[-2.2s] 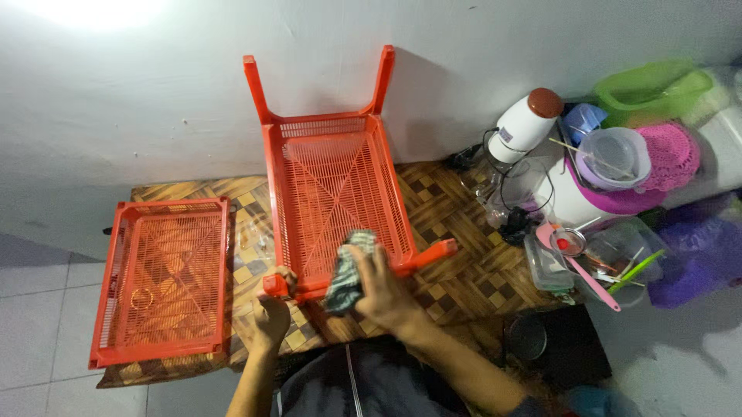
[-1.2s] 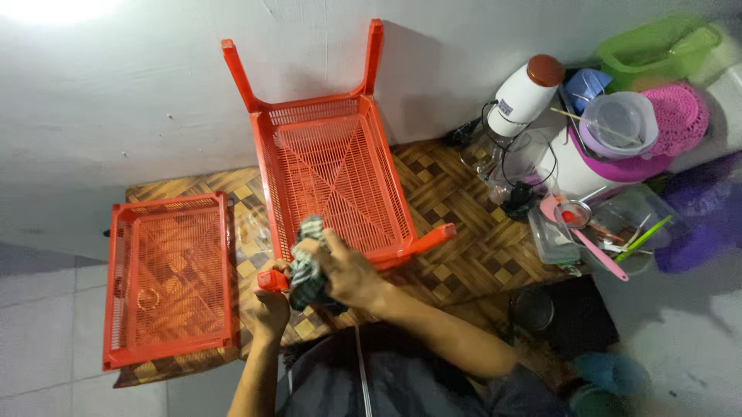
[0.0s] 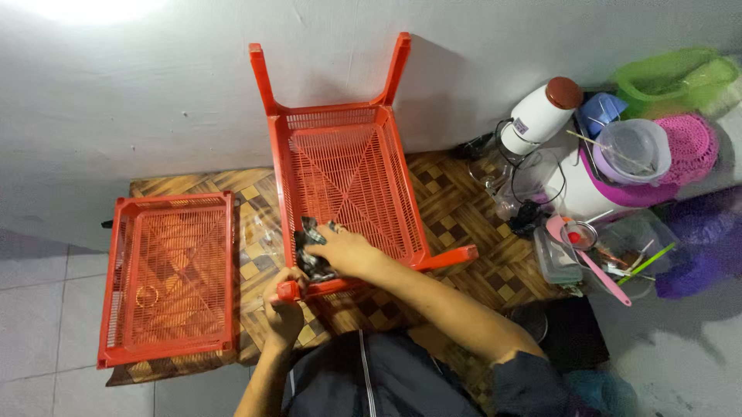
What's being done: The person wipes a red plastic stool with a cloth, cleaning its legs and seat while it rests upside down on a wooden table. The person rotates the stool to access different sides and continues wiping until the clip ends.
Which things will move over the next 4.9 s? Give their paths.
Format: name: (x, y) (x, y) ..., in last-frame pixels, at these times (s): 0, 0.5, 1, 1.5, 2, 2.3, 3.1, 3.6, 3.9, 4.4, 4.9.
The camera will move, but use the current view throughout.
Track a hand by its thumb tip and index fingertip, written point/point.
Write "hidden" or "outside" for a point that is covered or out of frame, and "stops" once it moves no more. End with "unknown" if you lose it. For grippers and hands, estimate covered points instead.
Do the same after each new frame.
red plastic rack with four legs: (344, 193) (341, 193) (338, 194) (337, 194) (345, 199) (351, 219) (325, 180) (320, 181) (322, 179) (324, 176) (318, 182)
dark green checked cloth: (313, 249) (366, 204) (363, 259) (469, 289) (428, 277) (396, 305) (254, 254) (280, 242) (315, 240) (273, 240) (301, 240)
left hand: (269, 304)/(303, 289) (268, 301)/(301, 283) (273, 298)/(303, 283) (307, 288)/(285, 273) (293, 283)/(276, 261) (264, 277)/(259, 265) (184, 251)/(206, 217) (230, 247)/(214, 224) (231, 249)/(216, 227) (232, 243)/(224, 227) (230, 241)/(222, 227)
right hand: (329, 266)/(305, 250) (369, 219)/(367, 206) (364, 260)/(379, 248) (471, 292)/(466, 260) (427, 289)/(421, 267) (397, 336)/(392, 323) (254, 265)/(248, 252) (312, 255)/(296, 239) (335, 249)/(322, 231) (293, 250)/(276, 228) (320, 247)/(312, 229)

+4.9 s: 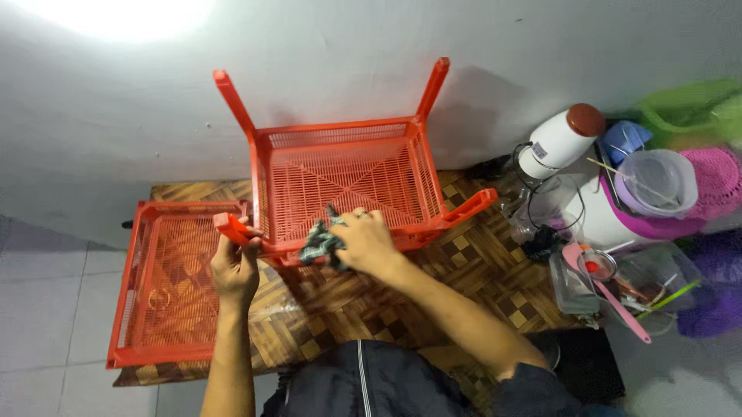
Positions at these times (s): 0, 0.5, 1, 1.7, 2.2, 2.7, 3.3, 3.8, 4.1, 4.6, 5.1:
dark green checked cloth: (321, 243) (341, 216) (333, 247) (429, 251) (421, 275) (432, 226) (431, 243) (430, 234) (420, 244) (362, 259) (290, 283)
right hand: (339, 252)/(333, 234) (358, 226)/(348, 203) (354, 254)/(330, 232) (444, 257)/(449, 237) (442, 265)/(438, 249) (423, 246)/(441, 217) (439, 246)/(444, 226) (436, 238)/(442, 216) (431, 242)/(436, 219) (366, 241)/(371, 229) (274, 262)/(275, 247)

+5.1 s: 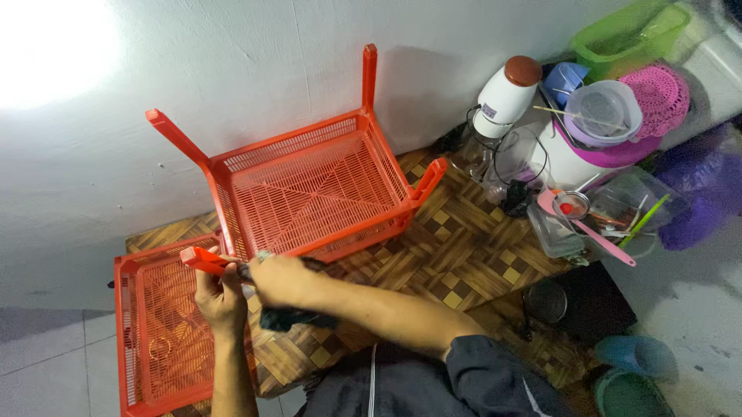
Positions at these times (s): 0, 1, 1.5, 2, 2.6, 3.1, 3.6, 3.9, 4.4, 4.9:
red plastic rack with four legs: (311, 191) (316, 202) (316, 189) (318, 186) (331, 181) (330, 184) (329, 186) stops
dark green checked cloth: (284, 303) (473, 240) (407, 201) (406, 198) (390, 164) (388, 155) (403, 172) (393, 140) (400, 202) (396, 129)
left hand: (231, 265)/(219, 250) (265, 279)/(244, 274) (365, 234)/(365, 224) (366, 231)/(365, 220) (370, 229)/(369, 219) (370, 230)/(369, 221) stops
right hand: (263, 286)/(261, 271) (474, 223)/(480, 204) (416, 205)/(402, 198) (413, 203)/(401, 195) (395, 166)/(385, 162) (402, 159)/(390, 154) (411, 171)/(397, 163) (396, 138)/(388, 130) (400, 194)/(401, 191) (376, 141)/(376, 136)

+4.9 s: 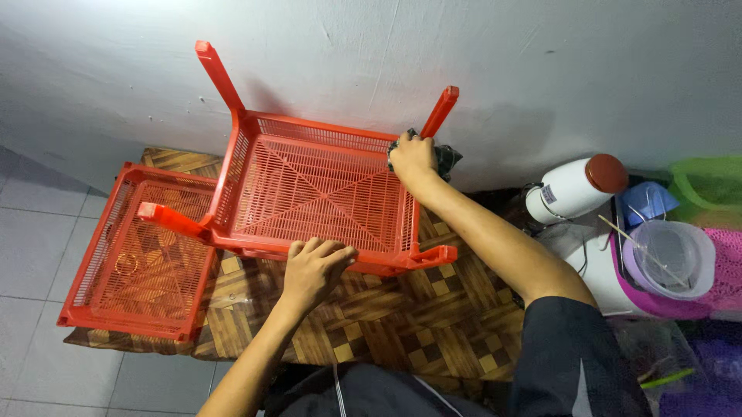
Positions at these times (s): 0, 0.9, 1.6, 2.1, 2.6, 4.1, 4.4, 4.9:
dark green checked cloth: (431, 155) (409, 266) (406, 263) (424, 276) (405, 269) (429, 250) (423, 250) (416, 260)
left hand: (352, 260)/(353, 250) (351, 259)/(352, 249) (347, 254)/(351, 244) (364, 264)/(366, 249) (390, 261)/(396, 248) stops
right hand: (405, 159)/(408, 154) (418, 259)/(419, 249) (396, 263)/(409, 247) (436, 276)/(431, 257) (409, 255)/(418, 241) (430, 244)/(430, 231) (422, 248)/(427, 236) (415, 257)/(418, 244)

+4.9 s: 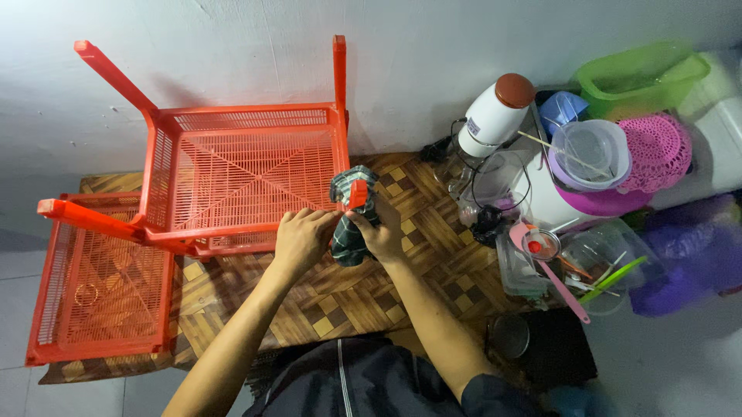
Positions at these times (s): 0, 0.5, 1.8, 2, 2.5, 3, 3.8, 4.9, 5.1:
red plastic rack with four legs: (255, 174) (254, 175) (255, 176) (255, 176) (251, 178) (252, 183) (239, 194) (231, 194) (231, 195)
dark green checked cloth: (351, 218) (350, 224) (365, 177) (392, 157) (363, 237) (398, 280) (239, 247) (312, 249) (266, 250)
left hand: (334, 228)/(340, 212) (335, 229)/(338, 213) (340, 228)/(340, 214) (339, 229)/(341, 214) (320, 237)/(326, 217) (275, 244)/(277, 230) (196, 258)/(200, 241) (194, 255)/(194, 250) (197, 256)/(194, 247)
right hand: (348, 214)/(351, 203) (347, 224)/(351, 212) (369, 173)/(367, 164) (425, 148)/(428, 141) (369, 232)/(374, 224) (426, 257)/(422, 248) (258, 259)/(247, 239) (328, 250)/(322, 234) (283, 252)/(276, 237)

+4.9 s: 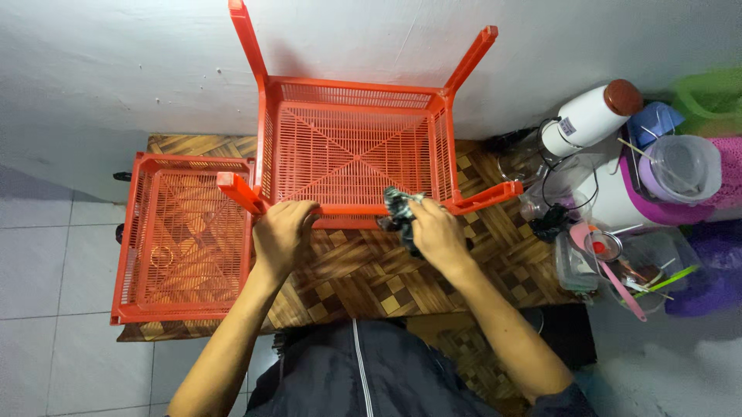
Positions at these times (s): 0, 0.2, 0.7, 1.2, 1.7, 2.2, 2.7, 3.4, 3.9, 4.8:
dark green checked cloth: (401, 217) (359, 213) (326, 212) (408, 218) (356, 217) (323, 216) (379, 251) (420, 221) (399, 233) (500, 185)
left hand: (315, 212)/(315, 206) (316, 213)/(313, 204) (310, 213)/(302, 182) (312, 214)/(303, 184) (310, 211)/(303, 184) (306, 209)/(305, 183) (313, 214)/(304, 185) (260, 224)/(219, 195) (268, 214)/(255, 190) (265, 213)/(256, 196)
right hand: (419, 219)/(412, 203) (376, 217)/(369, 201) (345, 217)/(335, 202) (426, 215)/(419, 202) (370, 214)/(362, 204) (329, 215)/(322, 204) (404, 255)/(390, 236) (431, 225)/(432, 212) (418, 239)/(416, 230) (540, 187)/(529, 174)

